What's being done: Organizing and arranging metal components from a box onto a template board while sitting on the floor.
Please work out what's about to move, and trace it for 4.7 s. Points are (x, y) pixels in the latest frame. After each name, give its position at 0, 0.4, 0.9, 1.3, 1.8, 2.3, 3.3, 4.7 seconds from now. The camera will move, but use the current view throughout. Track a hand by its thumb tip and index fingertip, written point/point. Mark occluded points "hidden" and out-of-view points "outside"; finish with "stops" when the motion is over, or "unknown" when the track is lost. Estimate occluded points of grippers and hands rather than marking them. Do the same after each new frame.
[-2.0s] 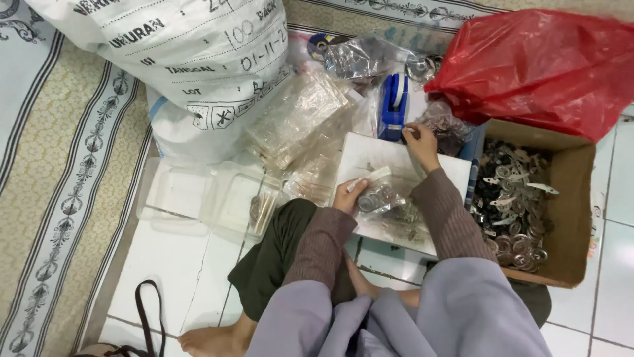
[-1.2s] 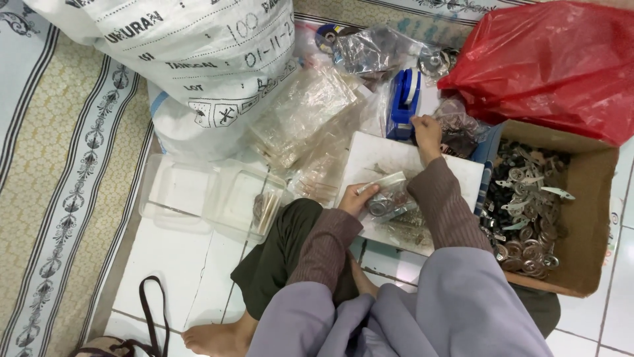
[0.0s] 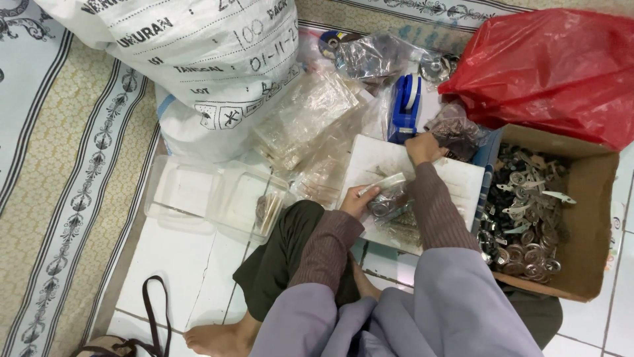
small clear packet of metal parts: (387, 197) (388, 197) (380, 196) (394, 209) (413, 249) (419, 255) (431, 270) (430, 278)
left hand: (380, 189)/(382, 188) (381, 189)/(382, 188) (378, 188)/(377, 187) (389, 200)/(389, 198) (412, 234)/(404, 256) (420, 246)/(409, 269) (439, 279)/(431, 261) (440, 308)/(433, 243)
right hand: (416, 141)/(414, 142) (414, 139)/(418, 140) (419, 191)/(421, 185) (415, 221)/(411, 214) (426, 247)/(422, 240) (424, 256)/(425, 250) (432, 267)/(436, 262) (448, 253)/(443, 264)

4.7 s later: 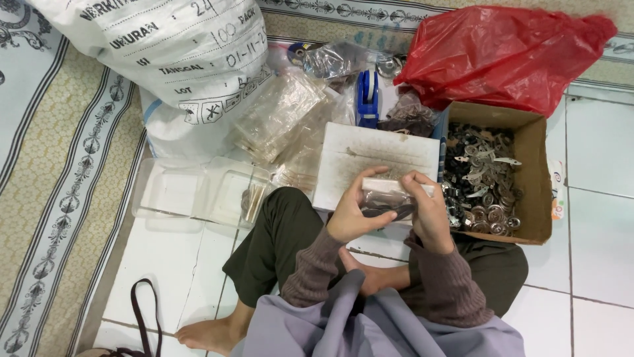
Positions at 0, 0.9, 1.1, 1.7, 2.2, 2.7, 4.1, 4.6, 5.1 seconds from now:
small clear packet of metal parts: (389, 198) (388, 192) (388, 191) (393, 187) (374, 184) (275, 196) (243, 195) stops
left hand: (399, 220)/(388, 168) (392, 199)/(383, 176) (382, 188)/(378, 174) (379, 175)/(379, 170) (361, 194)/(363, 185) (265, 208)/(266, 203) (243, 201)/(237, 198) stops
right hand: (401, 175)/(399, 186) (397, 190)/(396, 184) (407, 184)/(407, 177) (418, 169)/(413, 164) (391, 182)/(388, 175) (285, 192)/(279, 188) (254, 185)/(246, 184) (248, 184)/(242, 183) (258, 194)/(249, 191)

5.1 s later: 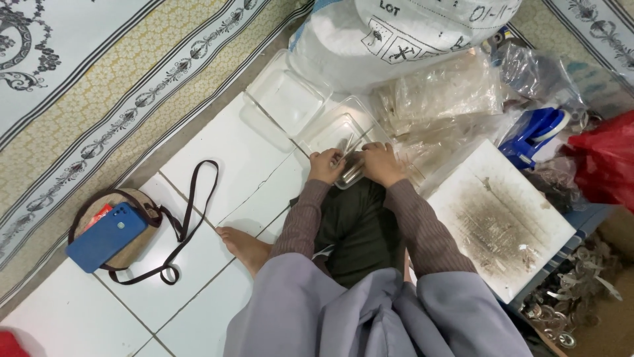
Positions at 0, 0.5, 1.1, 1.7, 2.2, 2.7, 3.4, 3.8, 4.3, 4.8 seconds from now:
small clear packet of metal parts: (350, 156) (352, 153) (349, 161) (346, 165) (346, 169) (349, 165) (351, 160) (352, 157) (352, 157) (360, 159)
left hand: (344, 161)/(341, 155) (346, 165)/(351, 153) (338, 170)/(346, 157) (340, 175)/(347, 163) (338, 182)/(334, 161) (343, 185)/(339, 163) (353, 179)/(344, 155) (354, 169)/(346, 155) (354, 168)/(349, 157) (360, 164)/(348, 138)
right hand: (365, 169)/(357, 159) (362, 164)/(354, 161) (349, 176)/(347, 173) (358, 158)/(356, 153) (368, 162)/(361, 156) (374, 156)/(364, 144) (365, 143)/(365, 143) (368, 141)/(365, 130) (365, 158)/(365, 146) (375, 162)/(384, 138)

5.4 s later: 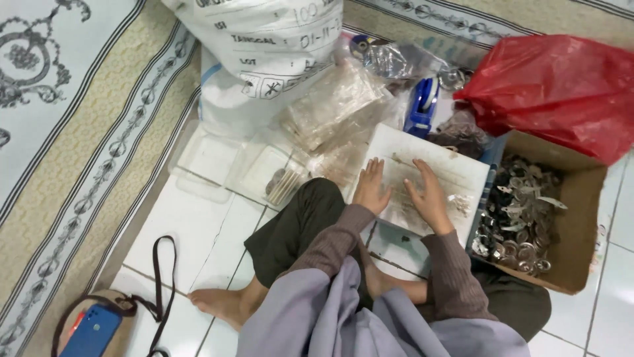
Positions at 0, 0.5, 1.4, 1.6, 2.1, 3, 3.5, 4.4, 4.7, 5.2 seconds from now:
brown patterned cloth: (458, 143) (458, 143) (459, 136) (464, 140) (444, 201) (452, 206) (451, 208) (440, 201) (421, 205) (443, 199)
left hand: (391, 186)/(381, 161) (453, 178)/(453, 154) (454, 161)/(454, 144) (447, 172)/(454, 149) (454, 209)/(442, 209) (426, 204)/(437, 193) (418, 202)/(432, 194) (426, 205)/(430, 195) (432, 208)/(435, 202) (458, 214)/(456, 227)
right hand: (405, 179)/(413, 158) (460, 162)/(464, 154) (474, 143)/(471, 138) (466, 169)/(459, 165) (458, 196)/(458, 190) (492, 197)/(471, 207) (499, 185)/(477, 185) (518, 227)/(477, 204) (511, 225)/(475, 204) (520, 234)/(460, 215)

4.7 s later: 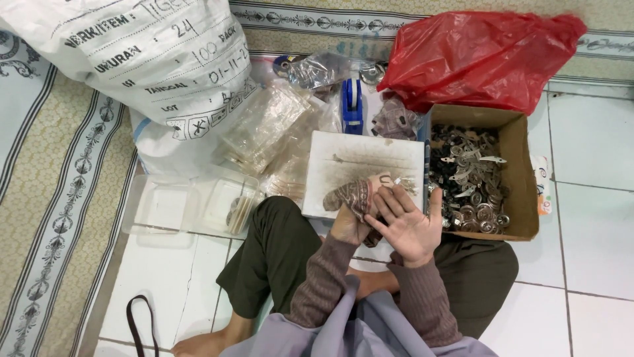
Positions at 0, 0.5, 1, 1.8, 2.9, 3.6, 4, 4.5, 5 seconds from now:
brown patterned cloth: (361, 197) (373, 186) (388, 200) (380, 193) (378, 190) (393, 208) (363, 196) (377, 195) (376, 193)
left hand: (370, 197)/(372, 191) (388, 197)/(391, 209) (381, 184)/(377, 206) (384, 201)/(389, 208) (364, 199)/(379, 200) (398, 209)/(393, 225) (340, 196)/(356, 180) (390, 201)/(401, 208) (376, 189)/(384, 196)
right hand: (439, 193)/(398, 184) (444, 200)/(386, 197) (436, 208)/(385, 209) (439, 199)/(389, 193) (448, 211)/(397, 203) (428, 228)/(407, 225) (470, 222)/(416, 201) (450, 198)/(396, 174) (439, 199)/(393, 181)

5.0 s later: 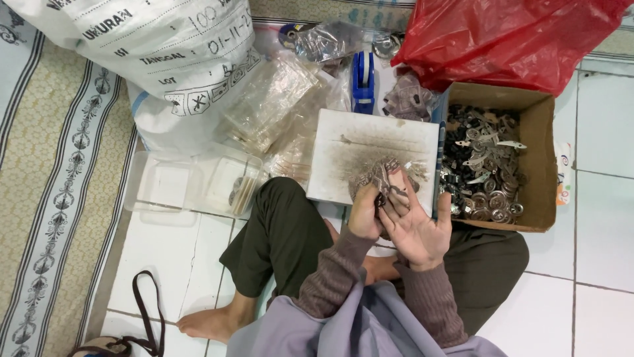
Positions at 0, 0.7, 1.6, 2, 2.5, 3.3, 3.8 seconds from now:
brown patterned cloth: (383, 184) (382, 184) (379, 185) (382, 190) (370, 184) (379, 185) (376, 182)
left hand: (384, 180)/(392, 188) (384, 182)/(395, 196) (396, 203)/(400, 206) (390, 197)/(391, 206) (355, 178)/(375, 171) (385, 196)/(389, 208) (397, 204)/(400, 211)
right hand: (451, 193)/(402, 172) (453, 197)/(399, 171) (485, 207)/(438, 166) (468, 203)/(420, 167) (488, 204)/(437, 170) (476, 221)/(440, 169) (478, 229)/(445, 170)

